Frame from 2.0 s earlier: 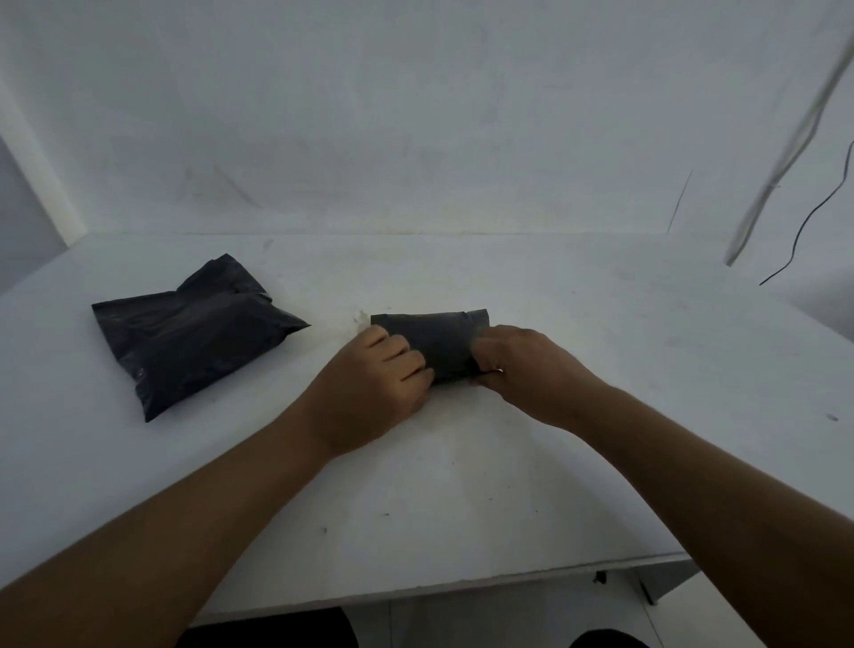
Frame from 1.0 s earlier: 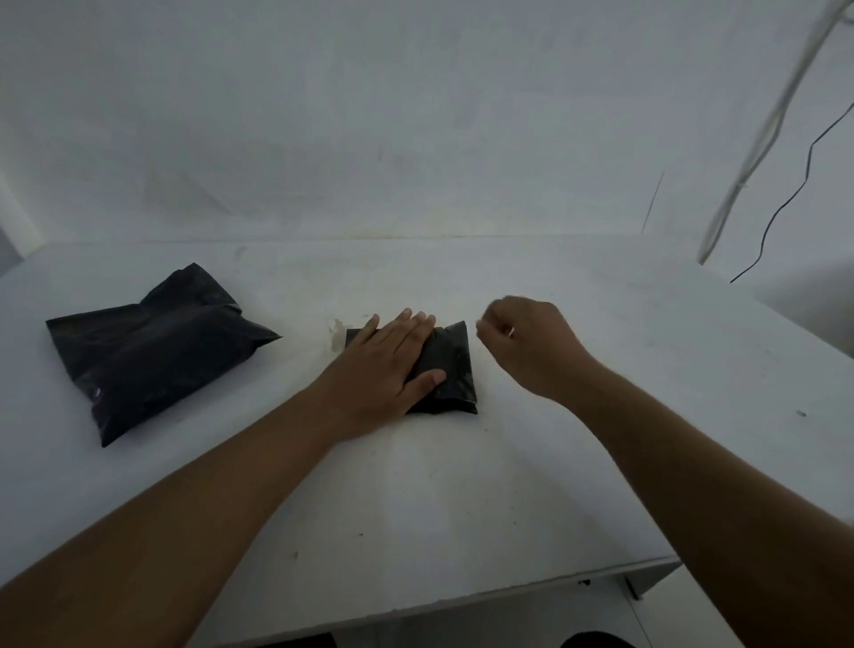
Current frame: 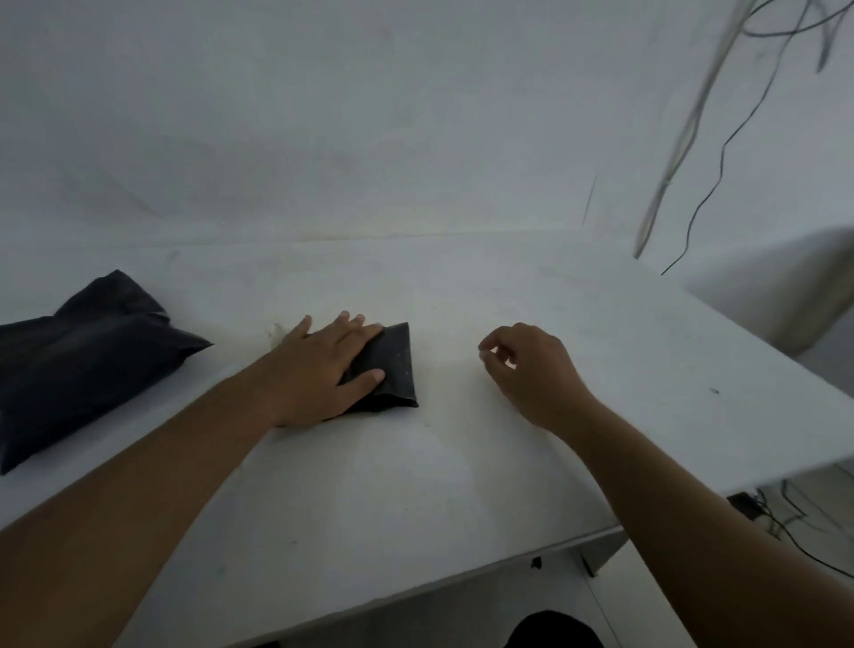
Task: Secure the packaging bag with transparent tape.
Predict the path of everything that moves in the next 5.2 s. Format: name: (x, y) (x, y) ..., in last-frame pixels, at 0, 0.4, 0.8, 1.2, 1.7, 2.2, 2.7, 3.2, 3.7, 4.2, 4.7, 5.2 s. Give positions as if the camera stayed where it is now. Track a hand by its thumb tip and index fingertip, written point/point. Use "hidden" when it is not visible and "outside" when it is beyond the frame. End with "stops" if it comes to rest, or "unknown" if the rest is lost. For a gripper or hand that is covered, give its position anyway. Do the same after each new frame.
small black packaging bag: (375, 361) (344, 374) stops
left hand: (380, 373)/(379, 321) (475, 358)/(457, 301) (531, 390)/(506, 349) (527, 387)/(503, 349) (515, 380)/(498, 354) (484, 372)/(492, 354) (498, 374)/(494, 361) (495, 372)/(495, 361) (500, 374)/(496, 362) stops
right hand: (491, 351)/(485, 353) (585, 368)/(583, 364) (580, 377)/(573, 367) (575, 369)/(571, 373) (581, 372)/(573, 376) (582, 372)/(571, 375) (577, 373)/(582, 377) (582, 374)/(579, 380) (593, 371)/(587, 380) (577, 362)/(580, 364) (580, 360)/(558, 362) (571, 354)/(563, 357)

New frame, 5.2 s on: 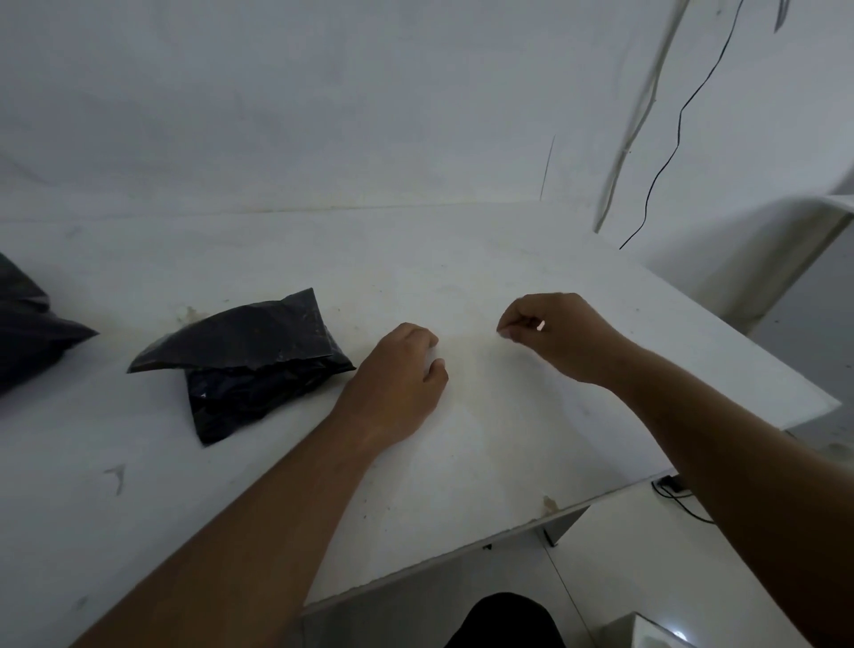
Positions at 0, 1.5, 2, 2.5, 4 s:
strip of transparent tape: hidden (413, 278) (220, 317) (227, 316) (253, 359)
left hand: (438, 356)/(436, 341) (338, 242)/(337, 251) (109, 307)/(111, 315) (127, 325)/(120, 332) (166, 393)/(166, 393)
right hand: (511, 332)/(503, 336) (483, 296)/(498, 283) (303, 295)/(311, 291) (303, 294)/(324, 299) (321, 329)/(331, 332)

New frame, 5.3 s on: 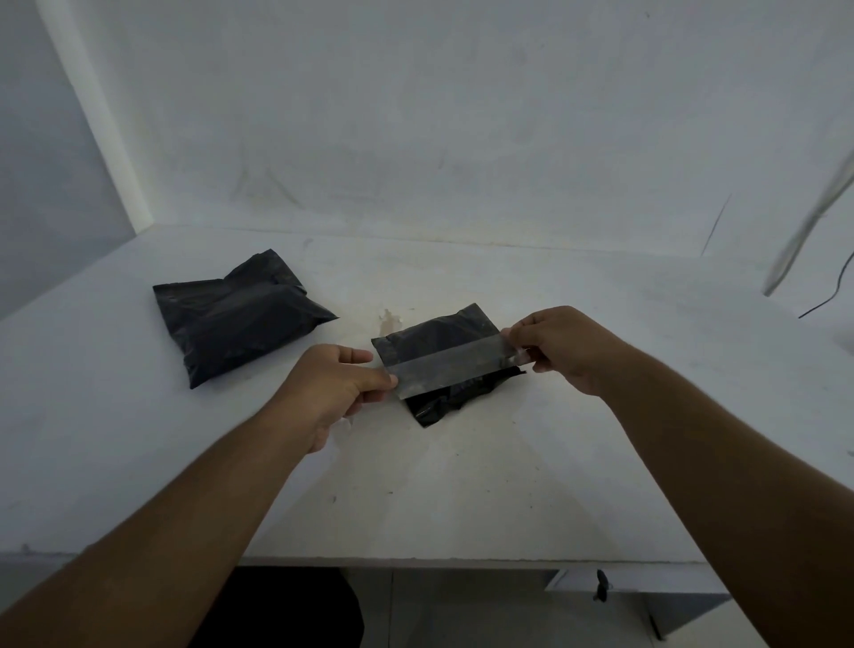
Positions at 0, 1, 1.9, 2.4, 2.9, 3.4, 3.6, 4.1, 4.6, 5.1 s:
small black packaging bag: (444, 363) (444, 363) (470, 356) (475, 358) (471, 357) (483, 321) (480, 323) (482, 324) (481, 317) (482, 313)
strip of transparent tape: (452, 366) (467, 373) (477, 364) (481, 362) (471, 359) hidden hidden hidden hidden hidden
left hand: (395, 382)/(377, 362) (419, 383)/(390, 359) (444, 389)/(430, 340) (441, 394)/(452, 331) (427, 397)/(430, 312) (448, 327)/(447, 302) (453, 301)/(449, 293) (460, 312)/(459, 290) (453, 269)/(460, 282) (471, 292)/(465, 279)
right hand: (505, 336)/(509, 345) (514, 343)/(521, 334) (525, 363)/(535, 342) (544, 354)/(532, 327) (508, 405)/(505, 325) (521, 330)/(514, 325) (528, 304)/(511, 306) (522, 293)/(507, 290) (523, 285)/(504, 285) (511, 291)/(497, 288)

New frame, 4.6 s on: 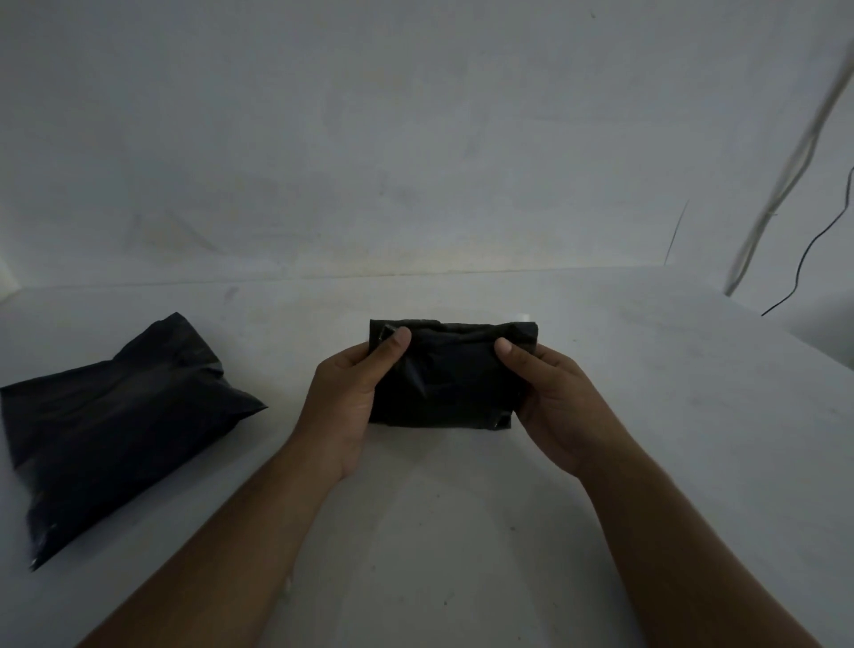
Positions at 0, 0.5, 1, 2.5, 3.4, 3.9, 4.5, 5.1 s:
small black packaging bag: (450, 375) (452, 370) (449, 382) (459, 374) (452, 391) (451, 388) (462, 395) (467, 401)
left hand: (410, 334)/(421, 344) (436, 360)/(427, 340) (430, 353)/(440, 353) (395, 338)/(431, 338) (404, 338)/(424, 348) (400, 335)/(423, 344) (404, 345)/(424, 336) (398, 345)/(414, 333)
right hand: (501, 345)/(475, 341) (487, 354)/(467, 347) (488, 367)/(474, 355) (511, 342)/(490, 336) (502, 352)/(483, 345) (498, 352)/(477, 341) (514, 351)/(496, 335) (516, 357)/(509, 340)

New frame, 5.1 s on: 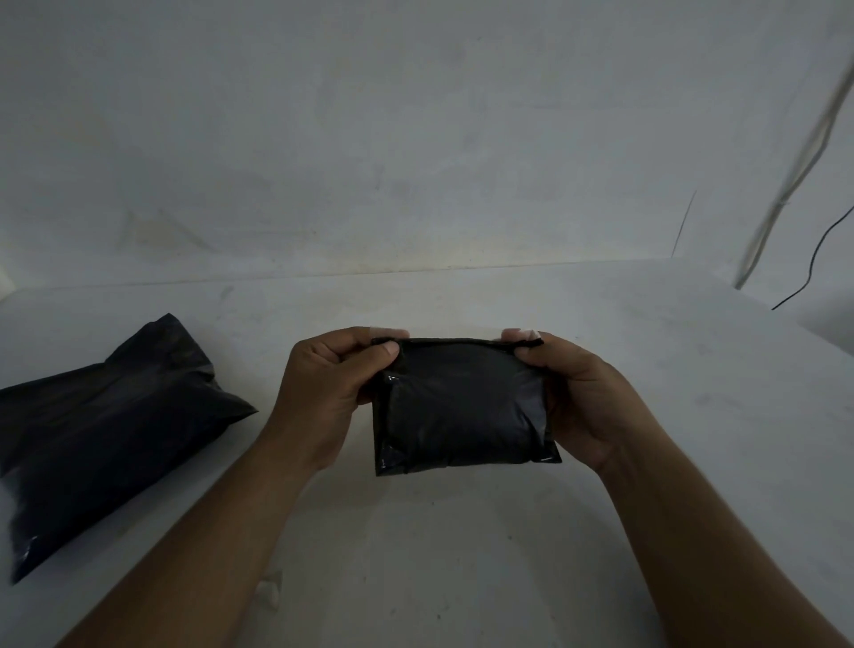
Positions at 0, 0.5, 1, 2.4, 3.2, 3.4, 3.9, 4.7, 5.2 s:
small black packaging bag: (462, 405) (468, 399) (472, 386) (477, 430) (467, 451) (468, 449) (466, 441) (453, 416) (452, 406)
strip of transparent tape: hidden hidden hidden (465, 374) (464, 392) (458, 393) (451, 388) (447, 365) (448, 358)
left hand: (391, 347)/(406, 334) (390, 349)/(410, 332) (384, 344)/(402, 337) (413, 370)/(389, 388) (420, 405)/(435, 381) (412, 406)/(431, 369) (392, 367)/(412, 351) (368, 347)/(403, 348) (373, 352)/(390, 323)
right hand: (514, 358)/(506, 341) (512, 359)/(503, 334) (525, 359)/(520, 344) (556, 382)/(552, 388) (496, 364)/(526, 399) (489, 376)/(526, 394) (498, 381)/(525, 387) (519, 364)/(512, 375) (526, 355)/(508, 364)

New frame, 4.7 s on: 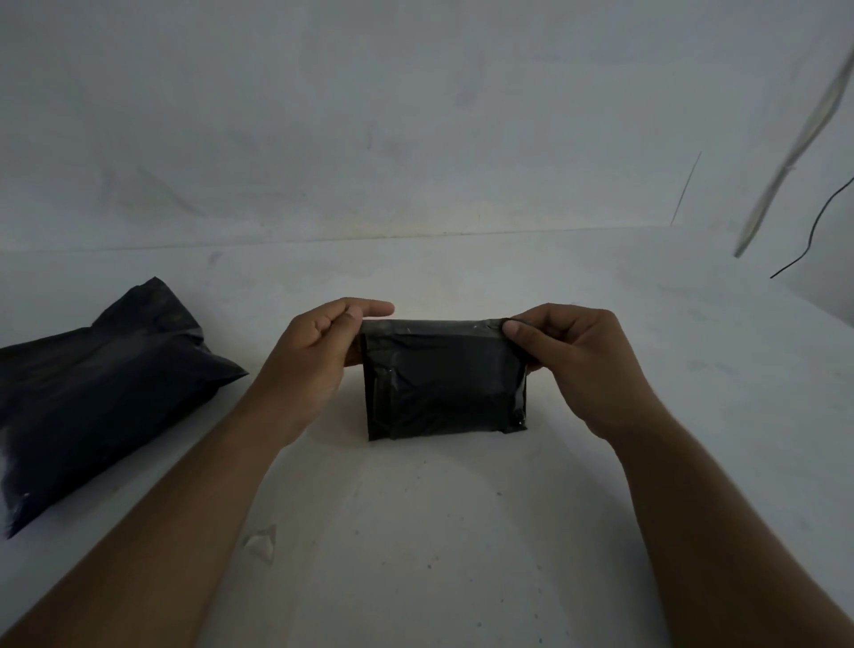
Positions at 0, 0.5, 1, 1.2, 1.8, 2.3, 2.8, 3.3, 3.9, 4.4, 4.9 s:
small black packaging bag: (444, 378) (444, 368) (424, 356) (436, 378) (467, 373) (483, 371) (474, 387) (455, 420) (452, 413) (425, 407) (415, 427)
strip of transparent tape: (439, 327) (441, 320) (424, 314) (404, 307) hidden hidden hidden hidden hidden (422, 347) (422, 351)
left hand: (358, 309)/(395, 310) (363, 314)/(381, 285) (368, 335)/(382, 316) (395, 334)/(405, 311) (368, 346)/(380, 329) (374, 346)/(383, 357) (382, 346)/(370, 317) (394, 339)/(404, 354) (394, 331)/(402, 354) (362, 316)/(371, 335) (473, 353)/(453, 321)
right hand: (512, 327)/(505, 338) (519, 317)/(501, 326) (501, 317)/(492, 309) (403, 327)/(407, 297) (439, 293)/(445, 308) (464, 285)/(468, 309) (463, 295)/(467, 315) (433, 327)/(437, 344) (400, 314)/(421, 346) (438, 344)/(459, 367) (460, 344)/(473, 370)

